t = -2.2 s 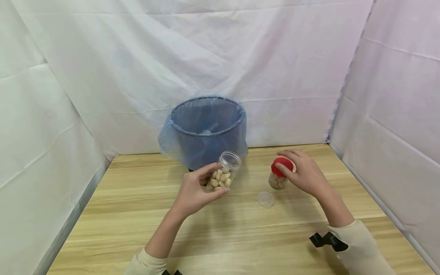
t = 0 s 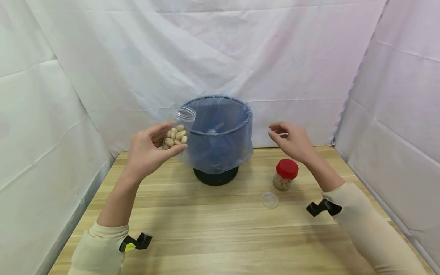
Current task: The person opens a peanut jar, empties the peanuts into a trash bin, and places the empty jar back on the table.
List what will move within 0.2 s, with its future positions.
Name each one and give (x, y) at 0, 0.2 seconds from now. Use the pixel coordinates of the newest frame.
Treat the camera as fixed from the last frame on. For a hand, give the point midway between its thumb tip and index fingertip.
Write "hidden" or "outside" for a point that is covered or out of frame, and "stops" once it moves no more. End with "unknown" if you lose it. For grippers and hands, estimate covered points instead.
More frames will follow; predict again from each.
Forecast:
right hand: (269, 131) (261, 121)

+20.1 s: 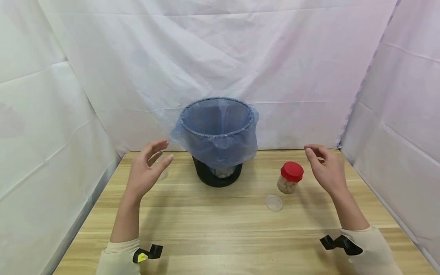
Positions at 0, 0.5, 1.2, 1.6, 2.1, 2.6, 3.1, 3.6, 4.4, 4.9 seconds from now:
left hand: (168, 149) (169, 152) (209, 175) (240, 190) (256, 187) (270, 181) (280, 178) (290, 178) (293, 182) (293, 182)
right hand: (307, 149) (313, 150) (317, 149) (319, 149) (317, 150) stops

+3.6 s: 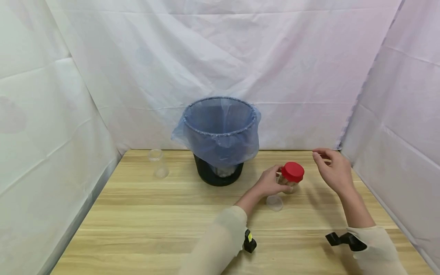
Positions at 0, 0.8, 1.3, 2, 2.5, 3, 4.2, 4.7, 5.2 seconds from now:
peanut jar with red lid: (291, 177) (290, 177) (290, 177) (285, 176) (280, 178) (272, 181) (267, 180) (264, 181) (264, 183)
left hand: (291, 179) (294, 182) (294, 182) (288, 181) (284, 183) (276, 185) (270, 185) (268, 185) (266, 188)
right hand: (315, 153) (316, 153) (316, 153) (317, 152) (316, 153) (313, 153) (302, 156) stops

